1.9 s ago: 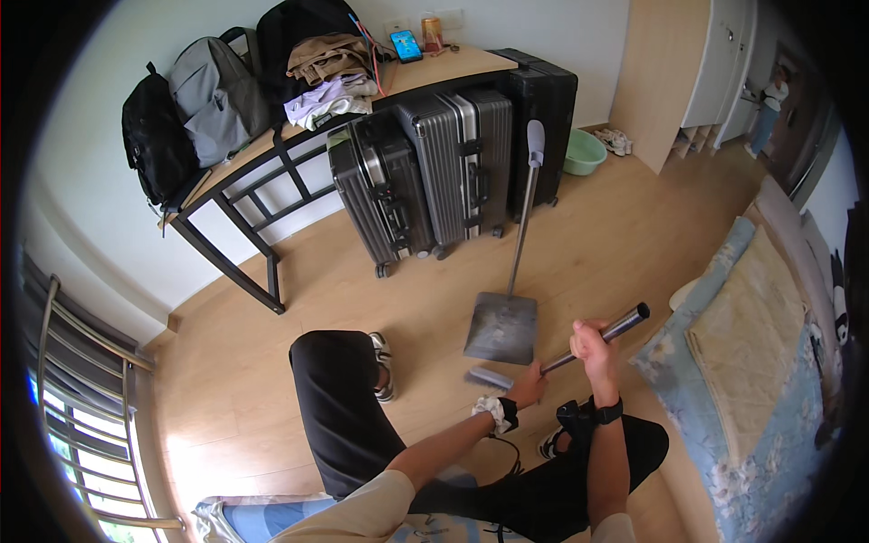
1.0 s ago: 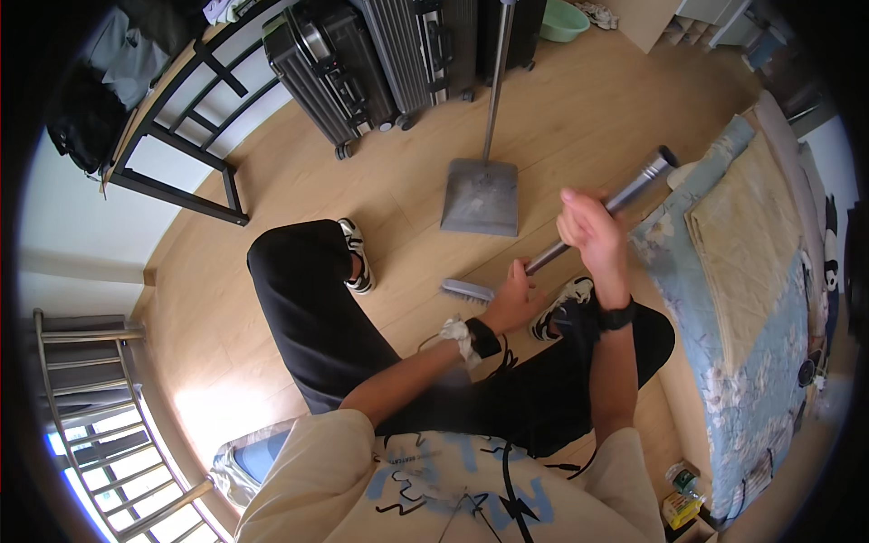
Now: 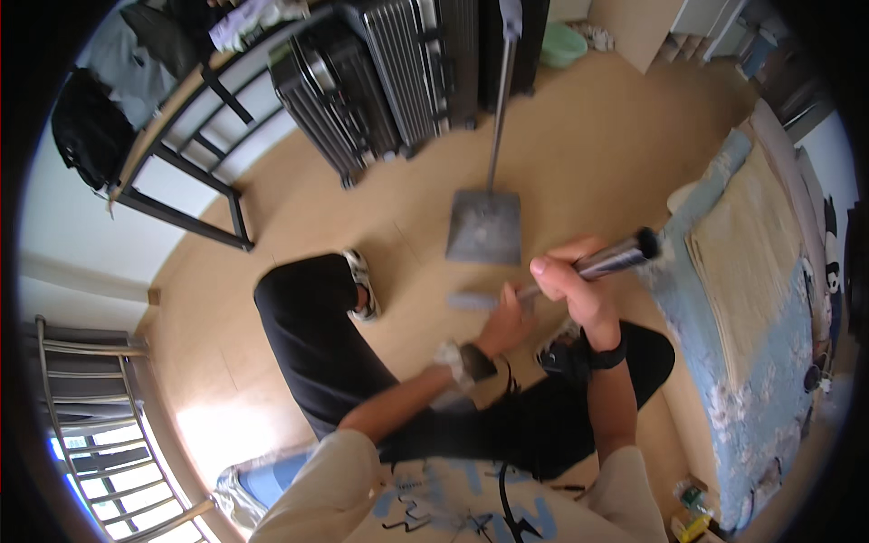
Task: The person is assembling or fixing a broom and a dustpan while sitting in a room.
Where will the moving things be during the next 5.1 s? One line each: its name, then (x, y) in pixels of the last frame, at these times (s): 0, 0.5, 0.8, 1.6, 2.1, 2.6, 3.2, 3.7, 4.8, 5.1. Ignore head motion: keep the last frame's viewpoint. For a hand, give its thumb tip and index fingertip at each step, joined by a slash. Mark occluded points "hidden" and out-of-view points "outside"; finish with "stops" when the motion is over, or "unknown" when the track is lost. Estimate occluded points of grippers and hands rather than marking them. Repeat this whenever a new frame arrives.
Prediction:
grey broom with metal handle: (530, 292) (531, 274) (539, 261) (557, 260) (551, 260) (551, 263) (547, 259) (550, 267) (540, 262) (546, 282)
left hand: (535, 313)/(519, 285) (532, 303)/(515, 271) (536, 304)/(516, 270) (558, 294)/(538, 250) (552, 295)/(532, 257) (550, 300)/(531, 266) (548, 292)/(530, 266) (549, 292)/(532, 266) (544, 287)/(526, 258) (546, 309)/(527, 278)
right hand: (538, 260)/(568, 288) (558, 244)/(582, 271) (566, 199)/(584, 227) (597, 239)/(617, 269) (594, 218)/(608, 247) (579, 216)/(598, 243) (572, 215)/(592, 240) (578, 224)/(595, 249) (557, 234)/(582, 253) (572, 242)/(599, 266)

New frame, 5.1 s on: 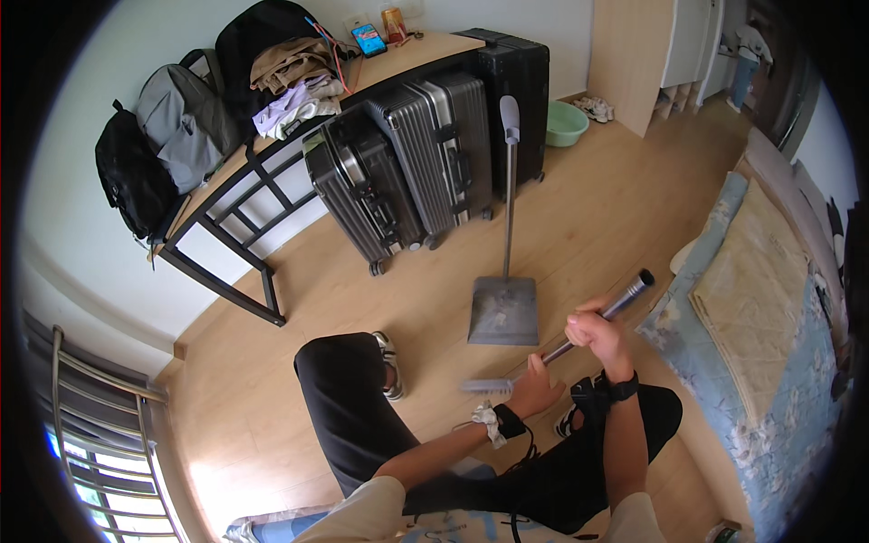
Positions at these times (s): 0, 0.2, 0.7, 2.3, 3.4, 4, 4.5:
left hand: (561, 379)/(542, 352) (563, 369)/(546, 342) (562, 378)/(544, 348) (552, 378)/(543, 351) (556, 379)/(544, 353) (551, 364)/(538, 341) (553, 369)/(538, 349)
right hand: (571, 315)/(597, 333) (566, 301)/(589, 318) (572, 299)/(592, 316) (572, 302)/(591, 322) (571, 300)/(589, 319) (567, 313)/(584, 330) (568, 300)/(588, 321)

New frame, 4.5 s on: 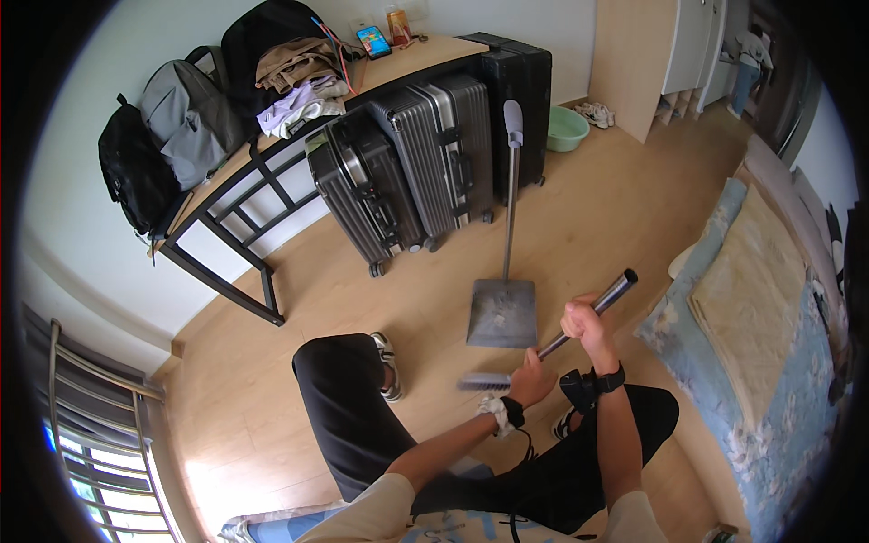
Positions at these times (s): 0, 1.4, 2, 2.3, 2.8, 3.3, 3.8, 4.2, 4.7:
grey broom with metal handle: (551, 346) (560, 350) (569, 353) (550, 334) (550, 339) (550, 343) (554, 345) (550, 351) (543, 351)
right hand: (571, 302)/(590, 323) (583, 307)/(601, 328) (586, 315)/(584, 327) (565, 302)/(577, 323) (560, 298)/(577, 320) (556, 299)/(568, 319) (560, 298)/(573, 316) (559, 311)/(575, 328) (562, 317)/(580, 334)

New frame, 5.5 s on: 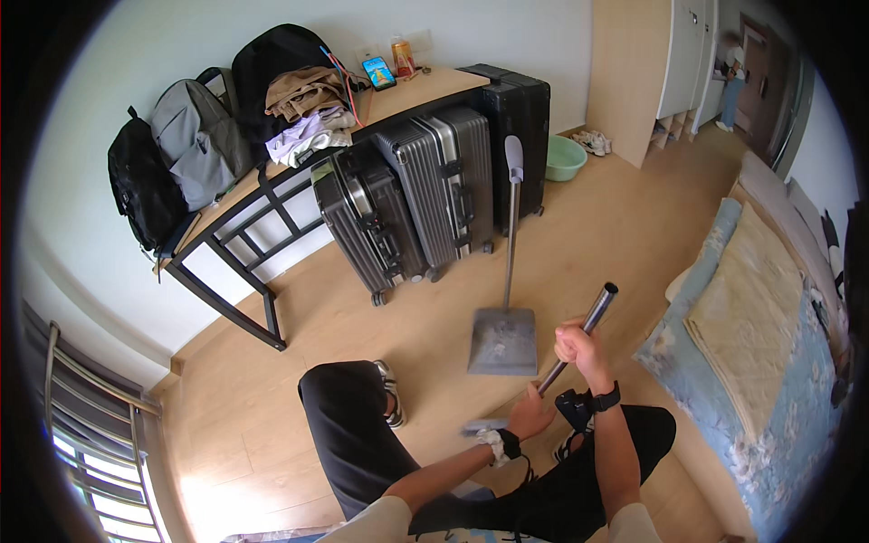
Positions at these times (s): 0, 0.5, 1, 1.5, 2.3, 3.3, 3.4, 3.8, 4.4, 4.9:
left hand: (553, 406)/(538, 388) (555, 406)/(539, 386) (554, 400)/(539, 379) (559, 417)/(542, 398) (549, 394)/(533, 374) (546, 393)/(529, 376) (553, 392)/(536, 373) (554, 403)/(539, 386) (547, 390)/(532, 373) (551, 401)/(536, 383)

